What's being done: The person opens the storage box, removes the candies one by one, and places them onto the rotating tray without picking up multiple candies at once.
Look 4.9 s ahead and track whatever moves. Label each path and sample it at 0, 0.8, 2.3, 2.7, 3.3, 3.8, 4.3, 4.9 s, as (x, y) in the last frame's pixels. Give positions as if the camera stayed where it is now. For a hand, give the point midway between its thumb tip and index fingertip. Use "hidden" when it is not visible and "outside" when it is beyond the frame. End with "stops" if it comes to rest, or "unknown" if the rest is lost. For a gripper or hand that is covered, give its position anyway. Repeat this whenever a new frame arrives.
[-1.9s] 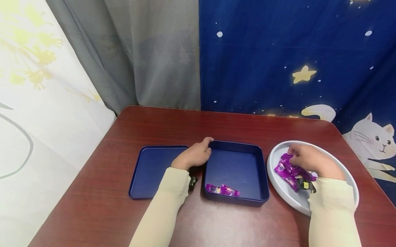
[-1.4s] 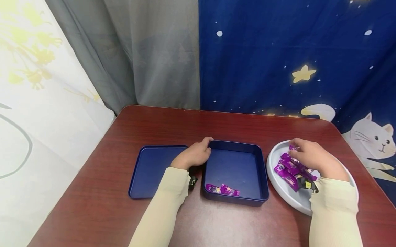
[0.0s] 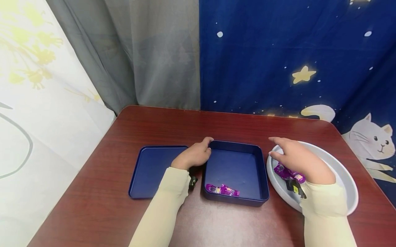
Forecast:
purple wrapped candy: (230, 191) (230, 191) (224, 185) (225, 177) (229, 168) (239, 156) (244, 155) (260, 152)
right hand: (266, 146) (231, 157) (225, 185) (224, 179) (226, 169) (235, 159) (240, 156) (257, 150)

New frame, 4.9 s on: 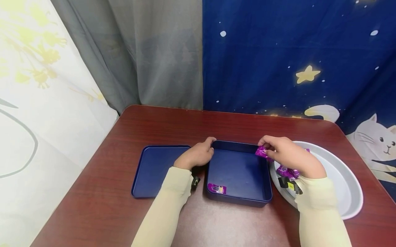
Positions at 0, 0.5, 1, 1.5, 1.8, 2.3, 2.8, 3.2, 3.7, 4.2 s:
purple wrapped candy: (263, 152) (282, 150) (296, 153) (294, 156) (292, 158) (291, 159) (291, 159) (291, 159) hidden hidden
right hand: (259, 150) (280, 148) (294, 153) (293, 156) (294, 158) (293, 154) (293, 148) (292, 147) (283, 147) (270, 147)

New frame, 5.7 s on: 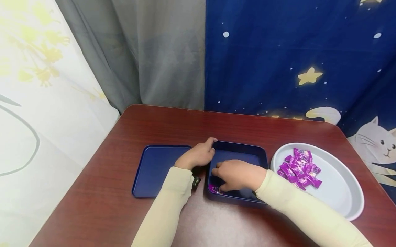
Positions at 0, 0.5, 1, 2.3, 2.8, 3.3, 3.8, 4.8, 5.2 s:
purple wrapped candy: (215, 189) (215, 188) hidden (224, 182) (227, 184) (227, 185) (226, 175) (234, 159) (238, 152)
right hand: (215, 184) (214, 185) (218, 182) (223, 178) (223, 181) (225, 182) (224, 176) (227, 161) (234, 154)

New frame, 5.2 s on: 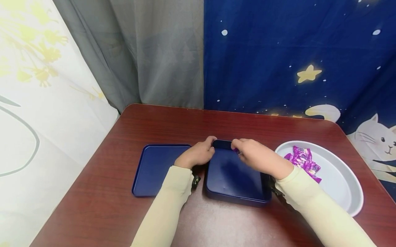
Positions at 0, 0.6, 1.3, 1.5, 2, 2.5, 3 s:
purple wrapped candy: (237, 150) (262, 143) (298, 146) (308, 148) (307, 154) (306, 155) (307, 157)
right hand: (234, 152) (258, 143) (295, 148) (303, 150) (304, 156) stops

